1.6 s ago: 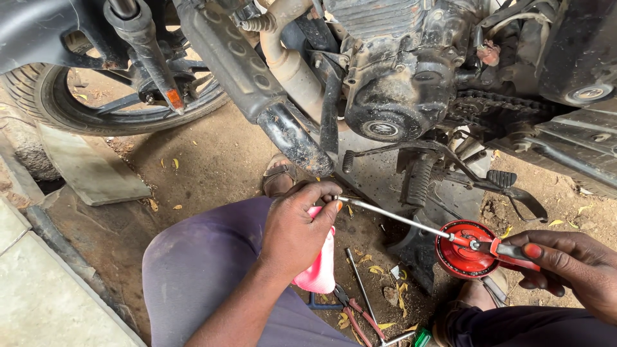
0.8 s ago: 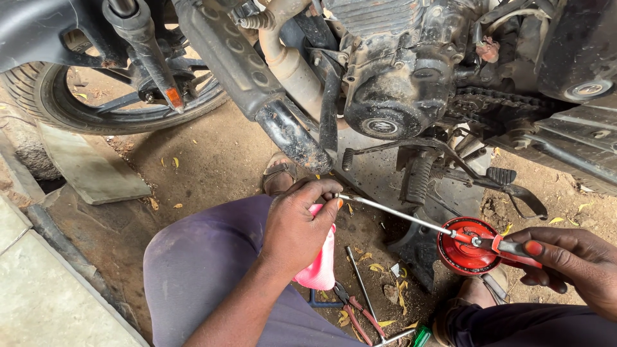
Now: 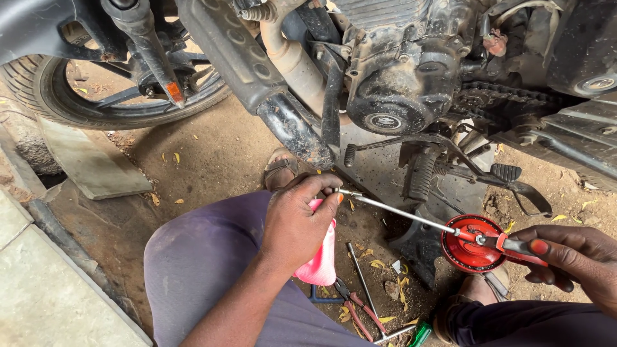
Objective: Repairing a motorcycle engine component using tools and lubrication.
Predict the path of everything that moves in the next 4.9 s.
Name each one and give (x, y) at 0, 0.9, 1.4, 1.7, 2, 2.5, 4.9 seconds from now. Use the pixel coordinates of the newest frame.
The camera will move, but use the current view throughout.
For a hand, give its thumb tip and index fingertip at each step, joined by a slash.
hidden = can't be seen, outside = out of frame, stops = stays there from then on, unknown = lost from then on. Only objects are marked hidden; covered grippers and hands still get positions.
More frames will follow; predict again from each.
small metal bolt: (348, 192) (348, 191) (352, 190) (351, 191) (349, 195) (346, 194) (331, 87)
left hand: (338, 198)/(339, 184) (337, 194)/(335, 182) (340, 192)/(336, 188) (340, 190)/(333, 194) (340, 188)/(330, 199) (337, 184)/(326, 202) (326, 106)/(320, 96)

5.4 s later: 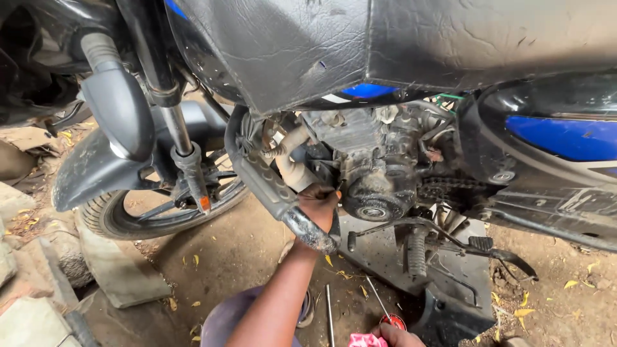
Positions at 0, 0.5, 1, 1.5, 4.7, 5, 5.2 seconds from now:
pink cloth rag: (366, 341) (367, 346) outside (410, 291) hidden hidden hidden
blue T-handle socket wrench: (330, 318) (330, 318) (330, 318) (330, 318) hidden (312, 294) (299, 292)
left hand: (339, 192)/(337, 193) (343, 191)/(340, 192) (341, 186)/(337, 186) (305, 228)/(298, 228) (340, 288)/(352, 294) (333, 266)/(344, 270) (336, 274)/(345, 273)
right hand: (371, 346)/(373, 339) outside/(372, 343) outside/(367, 346) (421, 281)/(420, 278) unknown

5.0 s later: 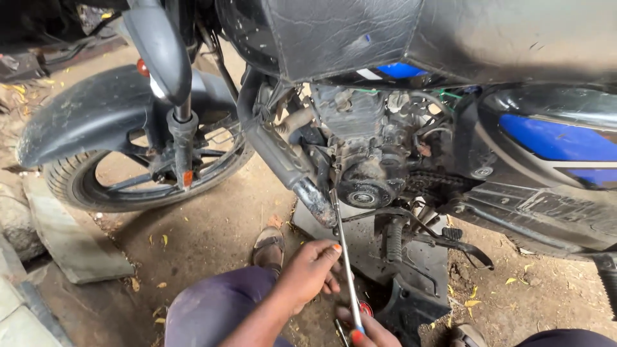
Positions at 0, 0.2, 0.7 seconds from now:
blue T-handle socket wrench: (347, 265) (340, 258) (342, 246)
left hand: (338, 248)/(346, 253) (341, 256)/(347, 255) (343, 244)/(345, 240)
right hand: (354, 334)/(343, 317) (340, 313)/(329, 299) (334, 301)/(330, 280)

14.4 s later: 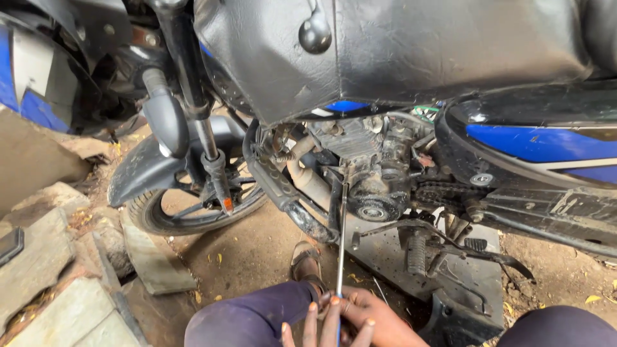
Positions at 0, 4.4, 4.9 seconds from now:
right hand: (338, 303)/(329, 301) (336, 296)/(326, 291) (336, 291)/(325, 287)

